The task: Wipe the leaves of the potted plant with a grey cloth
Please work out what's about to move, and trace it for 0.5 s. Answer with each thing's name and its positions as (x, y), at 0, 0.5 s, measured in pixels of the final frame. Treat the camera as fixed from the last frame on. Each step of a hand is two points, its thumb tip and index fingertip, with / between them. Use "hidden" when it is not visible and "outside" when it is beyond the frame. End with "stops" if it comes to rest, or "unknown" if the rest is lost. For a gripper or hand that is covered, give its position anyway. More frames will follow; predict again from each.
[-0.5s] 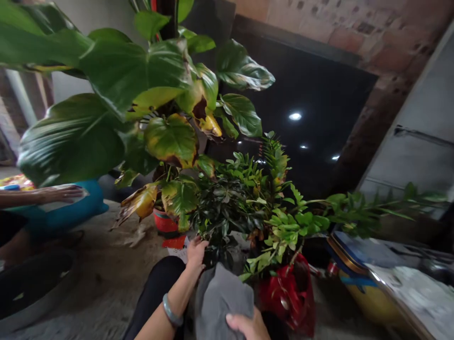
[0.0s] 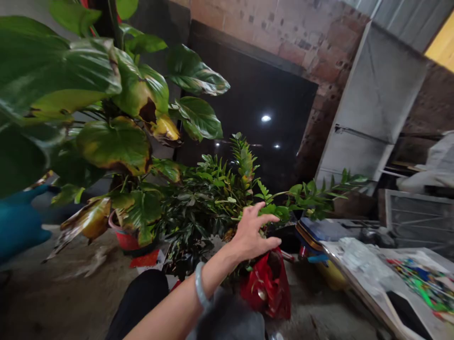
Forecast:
grey cloth with yellow underside: (231, 319) (319, 241)
left hand: (273, 241)/(275, 222) (222, 261)/(228, 250)
right hand: (265, 292)/(260, 284) (316, 255)/(314, 248)

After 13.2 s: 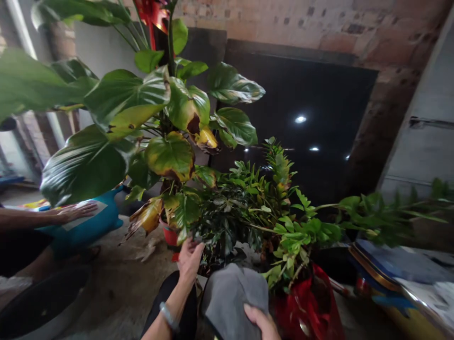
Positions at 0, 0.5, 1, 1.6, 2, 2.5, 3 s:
grey cloth with yellow underside: (235, 300) (280, 290) (331, 279) (289, 290) (345, 271) (369, 292) (351, 303)
left hand: (203, 241)/(197, 239) (304, 264)/(313, 247) (247, 276)/(255, 268) (248, 272)/(258, 273) (250, 280)/(257, 278) (251, 281)/(258, 276) (246, 285)/(257, 274)

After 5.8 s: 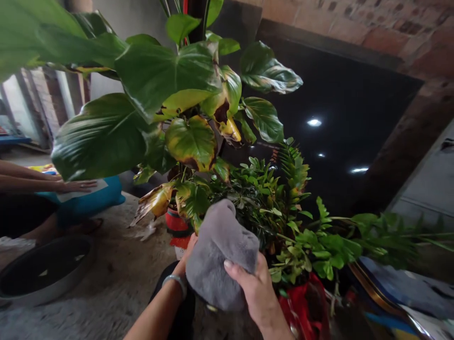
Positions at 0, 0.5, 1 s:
grey cloth with yellow underside: (222, 253) (256, 246) (271, 245)
right hand: (231, 259)/(234, 247) (261, 248)/(266, 242) (271, 248)/(281, 243)

